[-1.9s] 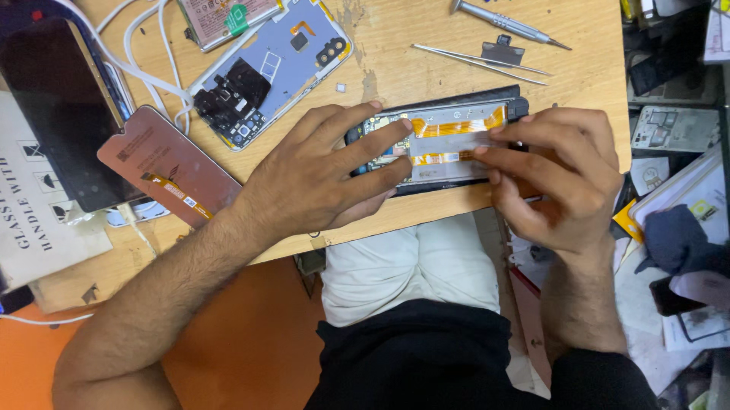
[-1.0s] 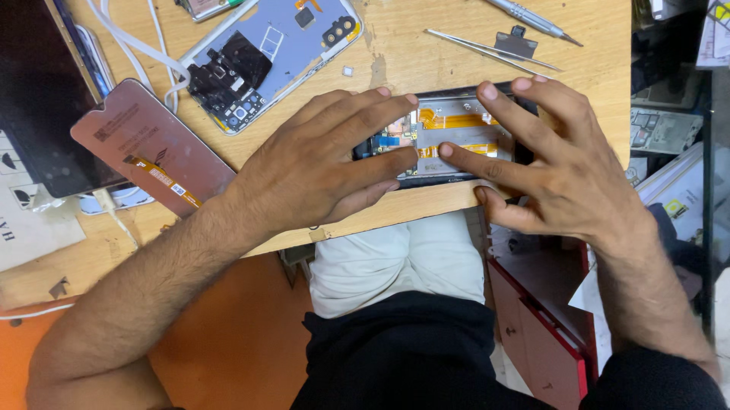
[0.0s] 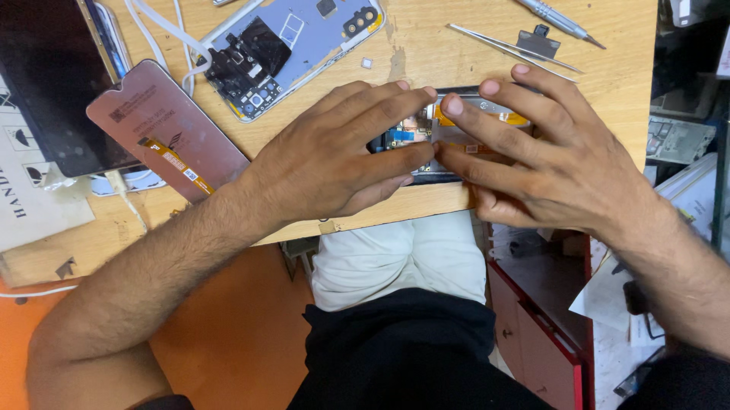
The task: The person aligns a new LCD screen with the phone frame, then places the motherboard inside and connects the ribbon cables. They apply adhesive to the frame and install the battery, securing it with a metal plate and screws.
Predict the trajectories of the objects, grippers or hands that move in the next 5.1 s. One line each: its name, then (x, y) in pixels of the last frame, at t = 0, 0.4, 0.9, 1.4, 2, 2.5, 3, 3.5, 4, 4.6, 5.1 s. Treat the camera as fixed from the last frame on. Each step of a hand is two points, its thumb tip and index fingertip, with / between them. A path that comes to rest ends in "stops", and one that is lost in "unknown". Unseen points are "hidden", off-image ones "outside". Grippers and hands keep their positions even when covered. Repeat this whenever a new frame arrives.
yellow T7000 glue tube: hidden hidden hidden hidden outside outside (569, 169) (539, 325) (573, 336) (680, 235) (568, 118)
small blue glue cap: hidden hidden hidden hidden outside outside (540, 170) (453, 289) (456, 308) (374, 225) (411, 184)
left hand: (403, 174)/(421, 151) (400, 175)/(419, 153) (397, 189)/(421, 141) (400, 202)/(424, 136) (418, 222)/(433, 141) (419, 289)/(435, 273) (419, 307)/(424, 304) (472, 322)/(450, 290) (482, 332)/(453, 308) (399, 256)/(381, 241) (425, 197)/(399, 173)
right hand: (469, 191)/(449, 156) (472, 184)/(453, 154) (464, 194)/(475, 127) (443, 201)/(451, 132) (448, 208)/(455, 146) (549, 109)/(583, 70) outside (545, 318)/(529, 270) (575, 312)/(523, 274) (724, 243)/(630, 203) (568, 88)/(509, 86)

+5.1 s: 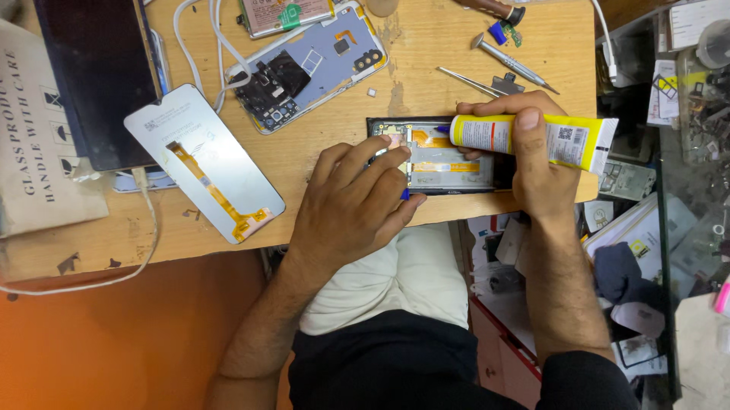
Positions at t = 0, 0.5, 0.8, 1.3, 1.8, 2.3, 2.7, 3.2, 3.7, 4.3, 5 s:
yellow T7000 glue tube: (530, 138) (527, 135) (528, 138) (541, 134) (552, 135) (562, 136) (570, 135) (560, 138) (528, 135) (505, 130) (499, 147)
right hand: (527, 111)/(486, 112) (522, 108)/(483, 117) (527, 108)/(488, 117) (541, 106)/(503, 117) (556, 106)/(516, 120) (567, 106)/(527, 120) (578, 105)/(539, 120) (568, 107)/(530, 123) (533, 101)/(502, 119) (508, 96)/(480, 110) (497, 118)/(469, 135)

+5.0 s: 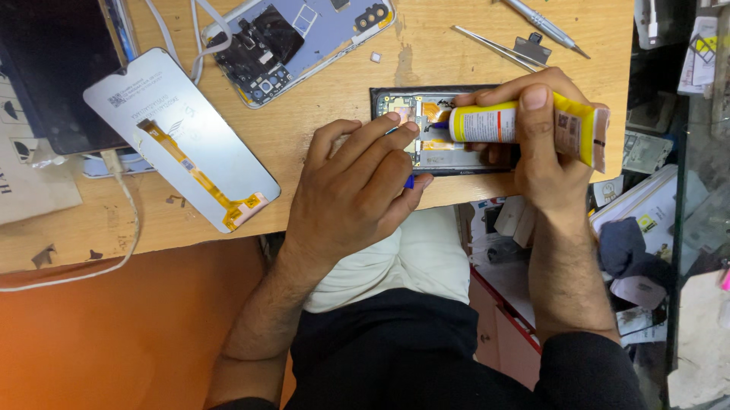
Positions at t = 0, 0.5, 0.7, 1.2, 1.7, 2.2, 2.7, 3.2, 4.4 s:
yellow T7000 glue tube: (526, 125) (541, 130) (551, 128) (570, 132) (586, 135) (600, 138) (605, 151) (597, 168) (577, 161)
right hand: (530, 92)/(493, 110) (549, 96)/(510, 114) (558, 95)/(519, 112) (585, 96)/(542, 109) (604, 100)/(560, 114) (619, 104)/(577, 116) (621, 123)/(578, 127) (612, 136)/(575, 141) (591, 133)/(554, 137)

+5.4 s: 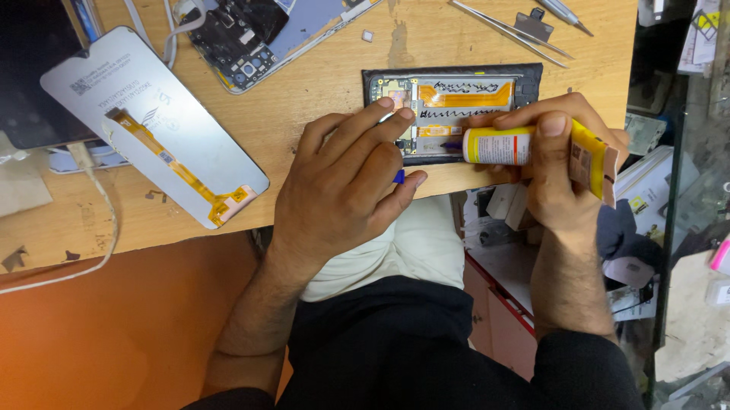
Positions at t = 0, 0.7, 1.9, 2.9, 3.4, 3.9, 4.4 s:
yellow T7000 glue tube: (540, 149) (513, 147) (558, 149) (682, 187) (584, 228) (599, 244) (596, 244)
small blue glue cap: (399, 177) (400, 176) (397, 175) (394, 177) (510, 244) (538, 252) (536, 250)
left hand: (422, 177)/(391, 169) (421, 178)/(391, 167) (420, 175)/(389, 168) (421, 188)/(387, 176) (525, 258)/(537, 240) (560, 269)/(580, 249) (558, 269)/(576, 248)
right hand: (549, 114)/(517, 124) (519, 112)/(493, 121) (574, 116)/(535, 126) (717, 174)/(657, 155) (593, 248)/(559, 205) (601, 263)/(572, 219) (597, 264)/(569, 215)

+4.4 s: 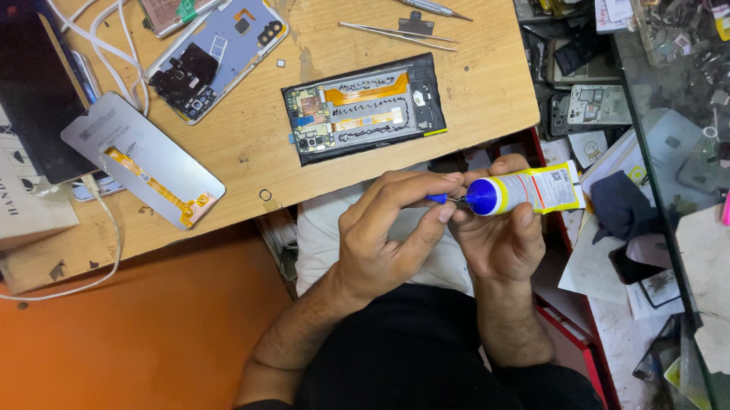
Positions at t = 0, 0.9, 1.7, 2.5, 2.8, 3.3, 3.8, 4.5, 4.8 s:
yellow T7000 glue tube: (525, 191) (530, 192) (541, 194) outside outside stops
small blue glue cap: (437, 198) hidden (441, 209) (477, 2) (472, 12) stops
phone battery: (177, 10) (177, 10) (177, 10) (177, 10) (177, 10) outside outside (595, 192) (614, 158)
left hand: (451, 208)/(446, 180) (437, 194)/(442, 174) (456, 224)/(435, 204) (352, 160)/(314, 121) (350, 165)/(312, 129) (339, 168)/(300, 135) (336, 165)/(301, 130) (336, 163)/(318, 139) (337, 163)/(320, 136)
right hand: (527, 209)/(497, 173) (516, 210)/(499, 171) (490, 223)/(493, 175) outside outside (158, 3)/outside outside (626, 169)/(592, 153) (661, 158)/(599, 128)

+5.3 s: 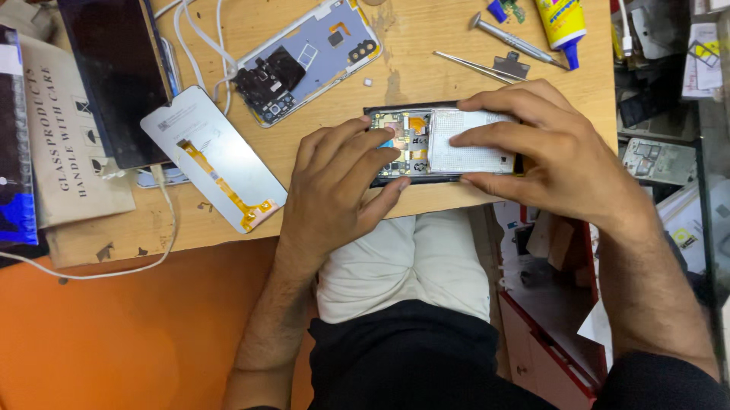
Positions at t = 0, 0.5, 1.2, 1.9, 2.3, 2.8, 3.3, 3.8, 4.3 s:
phone battery: (472, 141) (453, 139) (447, 143) (453, 146) (451, 146) (449, 145) (439, 141) stops
left hand: (404, 183)/(391, 155) (405, 185)/(389, 152) (415, 197)/(396, 136) (397, 191)/(397, 134) (391, 188)/(395, 141) (382, 188)/(389, 142) (384, 185)/(381, 135) (379, 181)/(376, 138) (377, 183)/(377, 135)
right hand: (471, 187)/(461, 145) (463, 186)/(440, 147) (458, 187)/(442, 146) (453, 191)/(444, 149) (455, 191)/(446, 148) (458, 190)/(437, 149) (426, 159)/(416, 134) (415, 143)/(407, 128) (428, 149)/(413, 137)

